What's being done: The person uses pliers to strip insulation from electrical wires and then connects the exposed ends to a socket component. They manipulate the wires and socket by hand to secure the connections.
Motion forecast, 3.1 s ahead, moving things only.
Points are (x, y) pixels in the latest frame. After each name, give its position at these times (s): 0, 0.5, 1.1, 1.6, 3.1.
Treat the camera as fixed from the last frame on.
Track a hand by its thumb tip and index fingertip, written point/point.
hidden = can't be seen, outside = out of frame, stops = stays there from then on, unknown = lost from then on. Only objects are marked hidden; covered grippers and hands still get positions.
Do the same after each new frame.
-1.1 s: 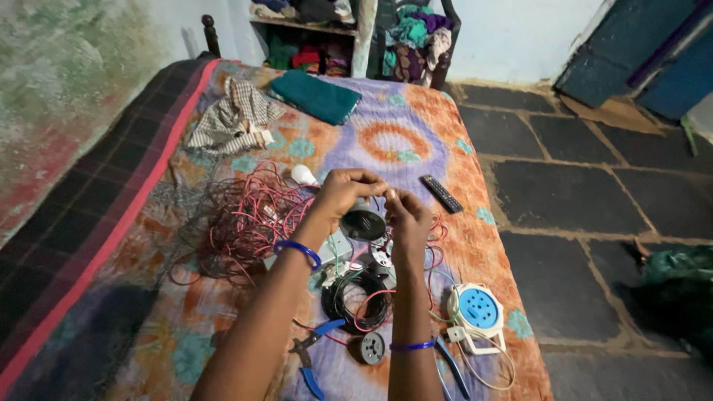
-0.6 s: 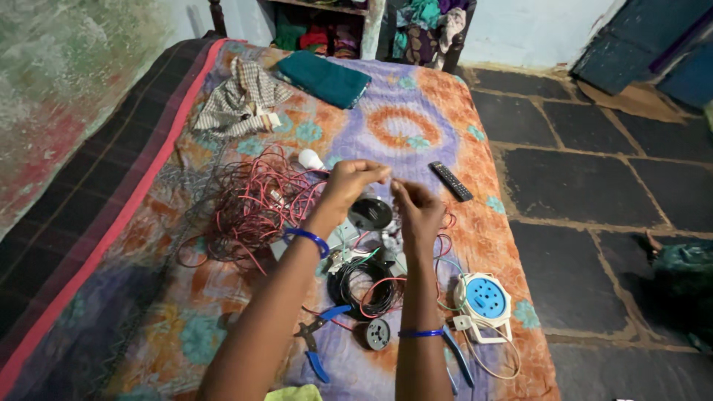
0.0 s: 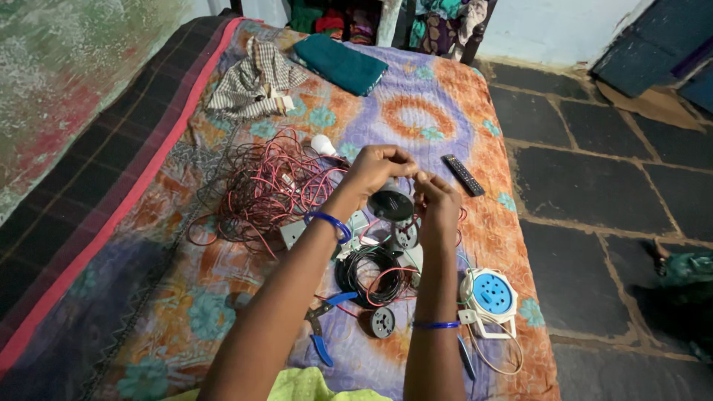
round dark grey bulb holder: (390, 205) (392, 202) (393, 206) (396, 193) (404, 144)
left hand: (414, 168)/(415, 166) (413, 162)/(417, 161) (417, 172)/(420, 170) (407, 152)/(410, 145) (387, 128)/(390, 149)
right hand: (423, 175)/(415, 179) (421, 172)/(423, 168) (426, 177)/(422, 177) (432, 181)/(425, 181) (436, 177)/(434, 172)

